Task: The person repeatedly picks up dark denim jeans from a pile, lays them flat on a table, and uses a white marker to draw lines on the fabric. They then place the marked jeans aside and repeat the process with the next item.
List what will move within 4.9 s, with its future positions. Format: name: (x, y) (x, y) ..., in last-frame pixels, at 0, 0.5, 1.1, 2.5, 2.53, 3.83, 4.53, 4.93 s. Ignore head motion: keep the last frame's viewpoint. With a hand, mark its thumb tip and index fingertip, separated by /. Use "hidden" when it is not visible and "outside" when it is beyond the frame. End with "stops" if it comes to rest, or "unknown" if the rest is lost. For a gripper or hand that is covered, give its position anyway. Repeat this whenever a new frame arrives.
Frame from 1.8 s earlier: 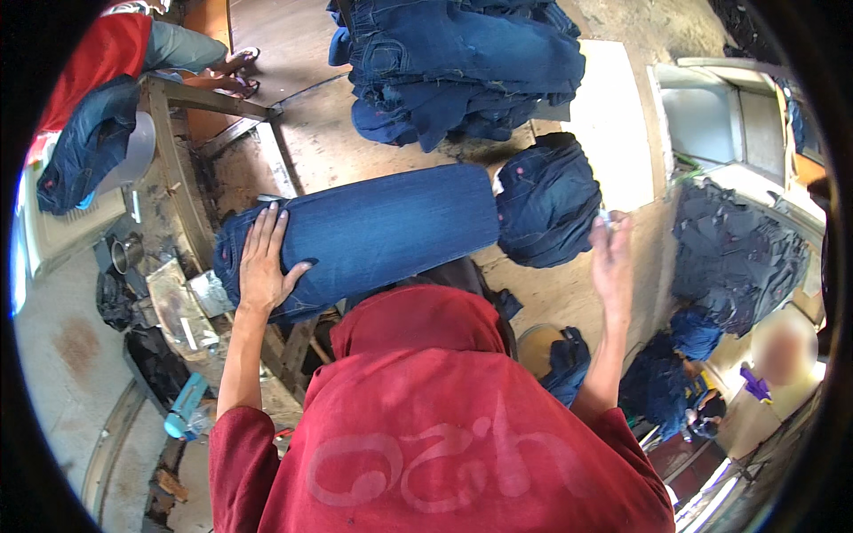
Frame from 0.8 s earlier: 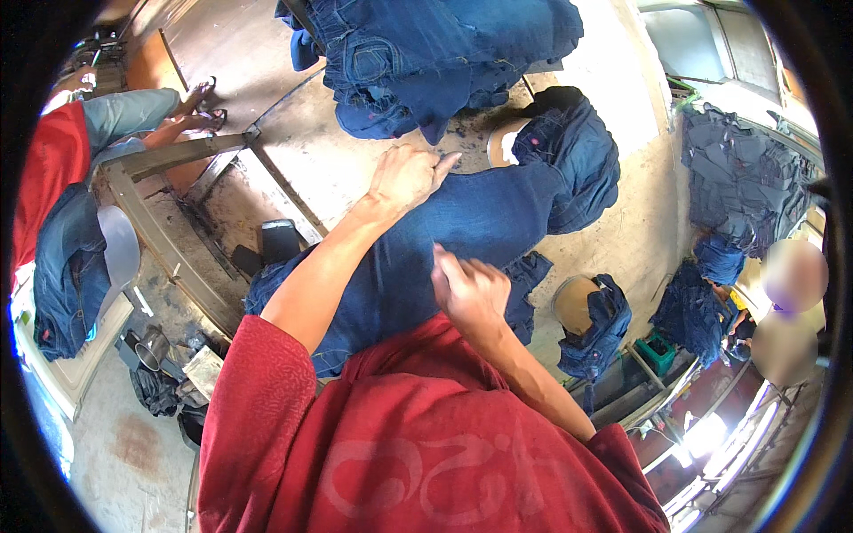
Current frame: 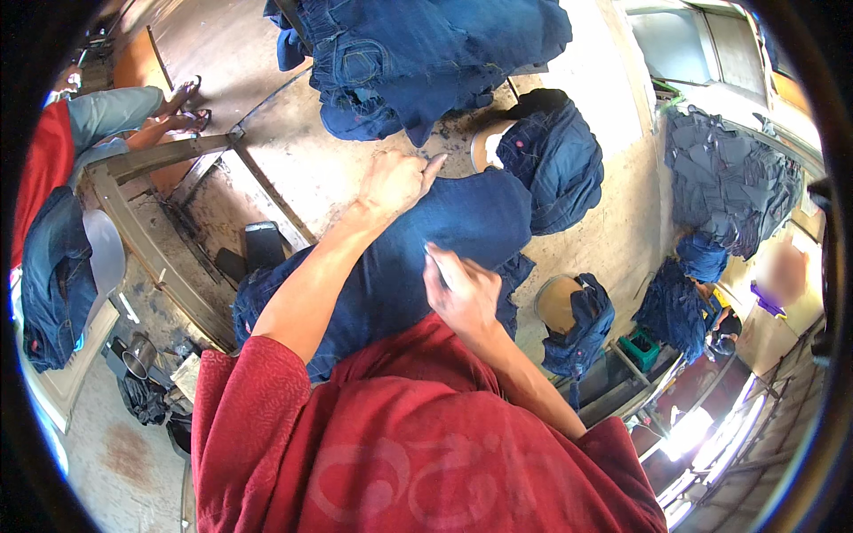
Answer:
dark blue denim jeans: (397, 260) (397, 262) (397, 264) (391, 276) (390, 273) (382, 261) stops
white marker: (431, 251) (431, 246) (434, 249) (573, 180) (571, 183) (362, 268) (369, 272) (369, 282)
left hand: (441, 162)/(412, 178) (442, 160)/(412, 178) (442, 160)/(413, 177) (378, 270)/(337, 222) (373, 266)/(339, 228) (361, 246)/(329, 252) (359, 242)/(331, 248) (358, 240)/(332, 246)
right hand: (430, 262)/(431, 247) (431, 257)/(428, 245) (438, 258)/(434, 252) (569, 174)/(572, 183) (559, 183)/(564, 189) (368, 285)/(364, 276) (372, 282)/(366, 270) (375, 294)/(369, 285)

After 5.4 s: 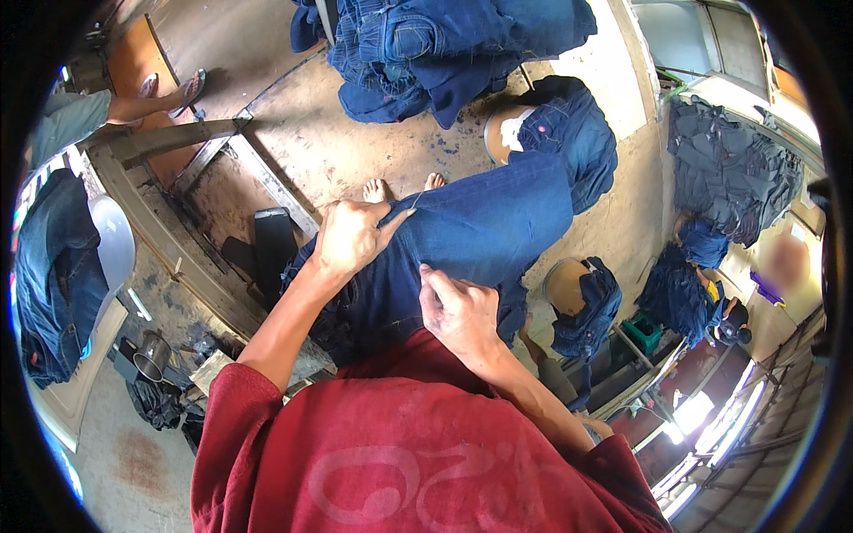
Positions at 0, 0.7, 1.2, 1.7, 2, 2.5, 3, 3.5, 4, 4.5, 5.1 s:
dark blue denim jeans: (429, 249) (431, 242) (430, 242) (430, 242) (428, 244) (429, 248) (430, 251) (449, 258) (446, 262) (443, 269) (440, 266)
white marker: (425, 269) (424, 257) (427, 254) (429, 256) (426, 260) (444, 276) (524, 268) (541, 299) (512, 313) (502, 321) (485, 344)
left hand: (404, 215)/(375, 224) (404, 213)/(375, 225) (406, 211)/(377, 225) (404, 211)/(377, 224) (404, 212)/(377, 224) (392, 228)/(362, 212) (365, 343)/(352, 313) (411, 324)/(422, 301) (389, 340)/(399, 326) stops
right hand: (430, 279)/(424, 268) (430, 275)/(426, 265) (432, 273)/(429, 261) (434, 272)/(430, 263) (430, 274)/(427, 264) (446, 278)/(448, 264) (515, 269)/(517, 259) (536, 302)/(537, 293) (510, 317)/(509, 308) (502, 326)/(501, 319) (480, 348)/(482, 346)

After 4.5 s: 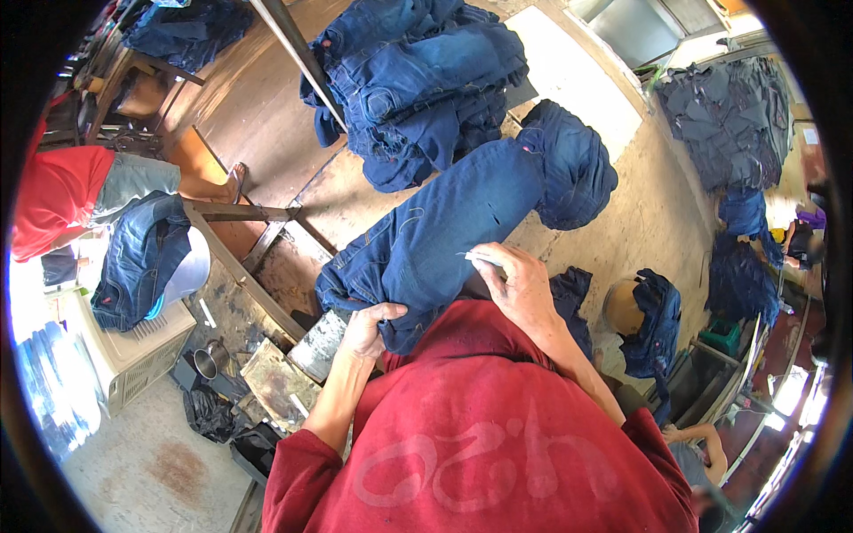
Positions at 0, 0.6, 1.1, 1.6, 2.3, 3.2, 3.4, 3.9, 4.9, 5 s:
dark blue denim jeans: (431, 240) (429, 240) (428, 241) (426, 243) (422, 243) (412, 247) (406, 249) (415, 251) (437, 237) (438, 236)
white marker: (477, 257) (460, 271) (445, 278) (467, 259) (424, 279) (420, 257) (416, 259) (424, 225) (507, 197) (509, 196)
left hand: (396, 312)/(404, 291) (398, 311)/(406, 298) (403, 314)/(408, 291) (401, 310)/(405, 288) (404, 312)/(406, 290) (395, 316)/(404, 292) (391, 317)/(401, 297) (377, 300)/(383, 285) (508, 224)/(473, 219) (516, 224)/(468, 217)
right hand: (479, 262)/(476, 256) (458, 276)/(458, 273) (445, 278)/(455, 279) (459, 259)/(466, 258) (423, 272)/(437, 275) (428, 263)/(427, 254) (424, 266)/(422, 255) (426, 230)/(428, 220) (499, 202)/(495, 195) (500, 203)/(497, 197)

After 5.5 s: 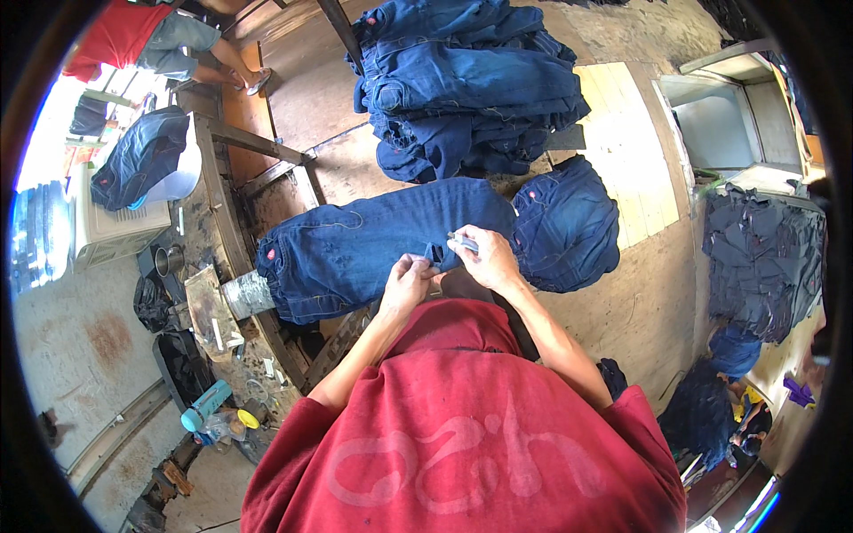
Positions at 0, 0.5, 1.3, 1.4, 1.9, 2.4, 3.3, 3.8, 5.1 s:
dark blue denim jeans: (384, 243) (385, 242) (387, 245) (390, 245) (432, 227) (434, 207) (360, 244) (373, 231) (374, 245)
white marker: (464, 241) (465, 243) (512, 255) (528, 234) (574, 247) (448, 275) (379, 261) (350, 231) (362, 264)
left hand: (427, 253)/(430, 257) (420, 261)/(425, 271) (293, 229)/(287, 218) (312, 229)/(300, 215) (423, 300)/(418, 286) (372, 204)/(396, 202) (353, 201)/(336, 179) (389, 184)/(365, 193) (388, 177)/(373, 190)
right hand: (451, 244)/(455, 239) (445, 245)/(457, 256) (512, 231)/(512, 254) (516, 223)/(522, 244) (562, 228)/(557, 250) (419, 283)/(440, 268) (380, 268)/(383, 257) (352, 245)/(350, 233) (364, 268)/(359, 259)

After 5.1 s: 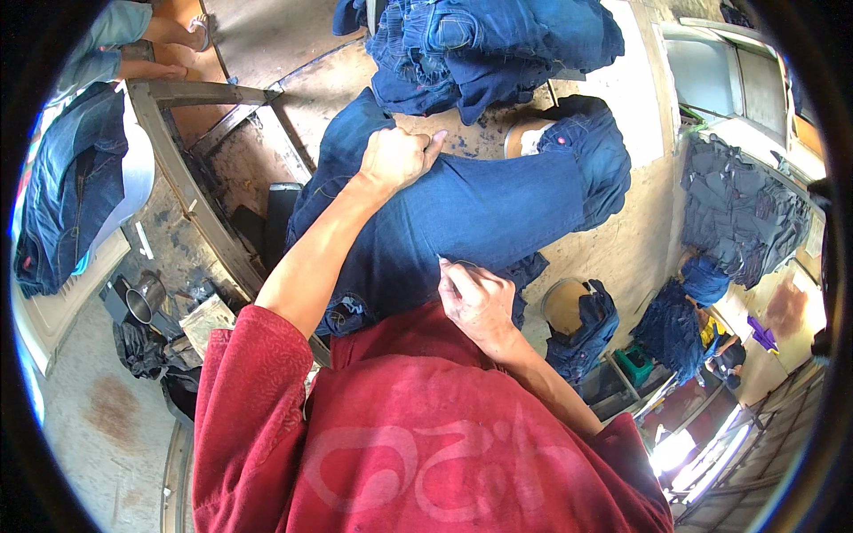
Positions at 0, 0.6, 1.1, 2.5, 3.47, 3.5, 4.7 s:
dark blue denim jeans: (433, 224) (433, 221) (432, 221) (410, 178) (410, 188) (411, 187) (364, 183)
white marker: (444, 264) (443, 251) (442, 250) (490, 248) (492, 252) (498, 253) (578, 182)
left hand: (446, 138)/(418, 151) (445, 137)/(419, 151) (445, 139)/(417, 153) (442, 260)/(440, 269) (433, 298)/(432, 276) (435, 303)/(430, 265) (295, 219)/(286, 206)
right hand: (445, 267)/(441, 259) (444, 261)/(442, 254) (445, 261)/(444, 257) (476, 249)/(476, 240) (479, 257)/(485, 248) (483, 259)/(490, 251) (561, 168)/(567, 177)

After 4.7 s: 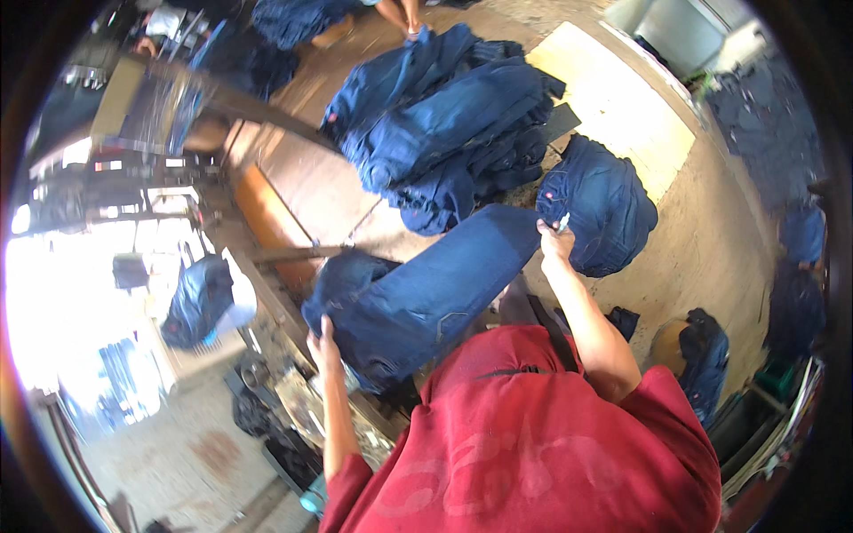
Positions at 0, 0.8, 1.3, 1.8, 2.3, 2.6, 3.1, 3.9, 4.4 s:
dark blue denim jeans: (413, 296) (457, 66) (429, 106) stops
white marker: (562, 223) (699, 152) (592, 247) (616, 240) (582, 239) (524, 242) (517, 320) (671, 189) (400, 336)
dark blue denim jeans: (598, 204) (598, 204) (594, 208) (600, 205) (591, 190) (535, 188) (425, 298) (497, 252) (464, 275)
left hand: (328, 315)/(329, 312) (357, 85)/(354, 70) (372, 292)/(358, 282) (573, 239)/(582, 252) (553, 169)/(571, 173) (468, 167)/(486, 166) (320, 316)/(337, 309) (549, 283)/(532, 234) (543, 286)/(536, 266)
right hand: (539, 220)/(551, 224) (695, 124)/(686, 121) (583, 247)/(593, 250) (608, 230)/(614, 233) (554, 233)/(590, 229) (518, 260)/(532, 239) (489, 309)/(489, 305) (644, 165)/(654, 188) (396, 327)/(390, 321)

